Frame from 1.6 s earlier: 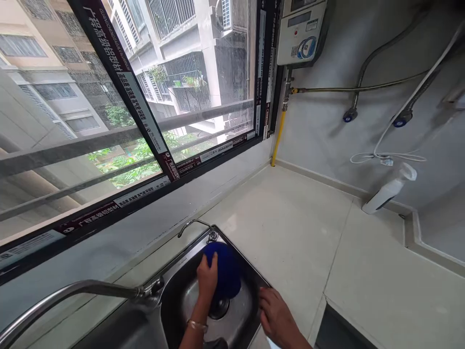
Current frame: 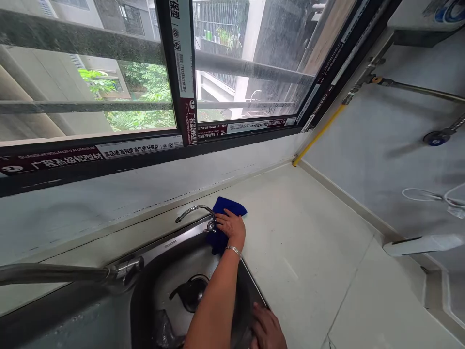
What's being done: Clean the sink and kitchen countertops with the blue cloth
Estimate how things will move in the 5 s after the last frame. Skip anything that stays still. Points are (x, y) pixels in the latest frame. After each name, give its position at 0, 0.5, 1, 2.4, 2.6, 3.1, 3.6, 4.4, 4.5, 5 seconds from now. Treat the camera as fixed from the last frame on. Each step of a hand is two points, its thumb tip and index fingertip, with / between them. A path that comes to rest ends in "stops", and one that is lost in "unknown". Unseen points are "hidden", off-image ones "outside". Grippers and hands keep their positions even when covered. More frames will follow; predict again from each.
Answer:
blue cloth: (226, 218) (228, 219) (254, 265) (267, 323) (268, 322) outside outside outside outside (263, 332)
left hand: (236, 217)/(222, 211) (236, 226)/(229, 216) (253, 287)/(253, 264) outside/(281, 326) (274, 346)/(281, 322) outside outside outside outside (276, 338)/(269, 315)
right hand: (261, 340)/(248, 325) (258, 339)/(247, 324) (262, 339)/(255, 347) (299, 311)/(296, 291) (299, 310)/(297, 290) (300, 312)/(297, 293) (300, 314)/(297, 294) (301, 322)/(300, 298) stops

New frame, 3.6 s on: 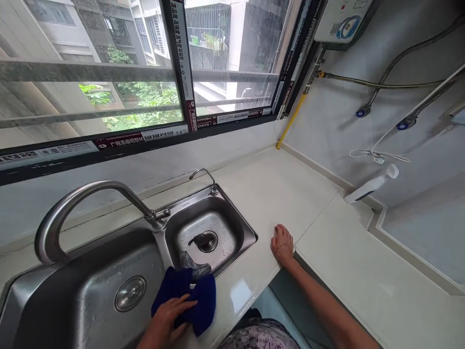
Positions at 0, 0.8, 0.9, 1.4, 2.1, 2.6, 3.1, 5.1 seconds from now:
blue cloth: (187, 296) (216, 281) (227, 272) (251, 247) (241, 266) (182, 301) (177, 293) hidden
left hand: (184, 322)/(194, 304) (225, 283)/(225, 267) (235, 273)/(234, 260) (259, 247)/(255, 240) (239, 267)/(238, 259) (191, 307)/(190, 293) (172, 290)/(170, 300) unknown

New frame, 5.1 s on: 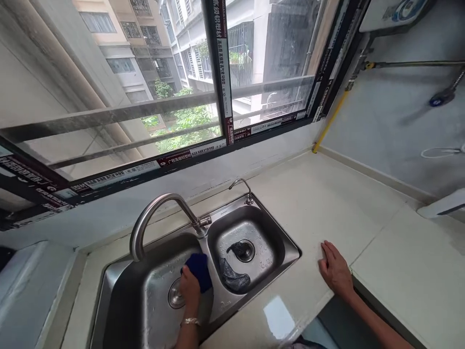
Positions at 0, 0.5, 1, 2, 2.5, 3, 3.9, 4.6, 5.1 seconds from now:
blue cloth: hidden (197, 232) (197, 234) (197, 237) (208, 247) (184, 241) (196, 222) stops

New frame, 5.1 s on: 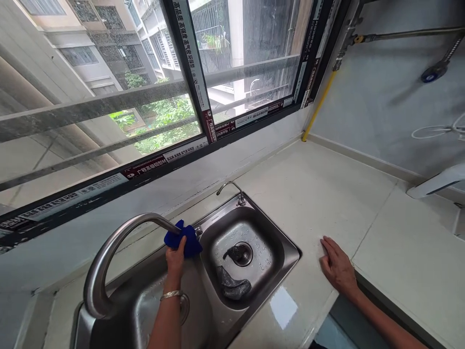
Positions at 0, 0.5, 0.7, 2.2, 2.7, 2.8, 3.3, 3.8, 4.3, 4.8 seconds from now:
blue cloth: (185, 239) (185, 241) (185, 242) hidden (182, 243) (182, 242) (174, 221) (174, 218) (185, 226) (185, 228)

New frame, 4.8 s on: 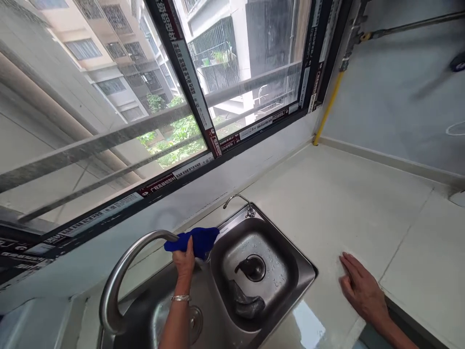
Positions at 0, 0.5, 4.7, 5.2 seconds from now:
blue cloth: (195, 241) (174, 230) hidden hidden
left hand: (191, 237)/(185, 242) (163, 227)/(153, 230) unknown

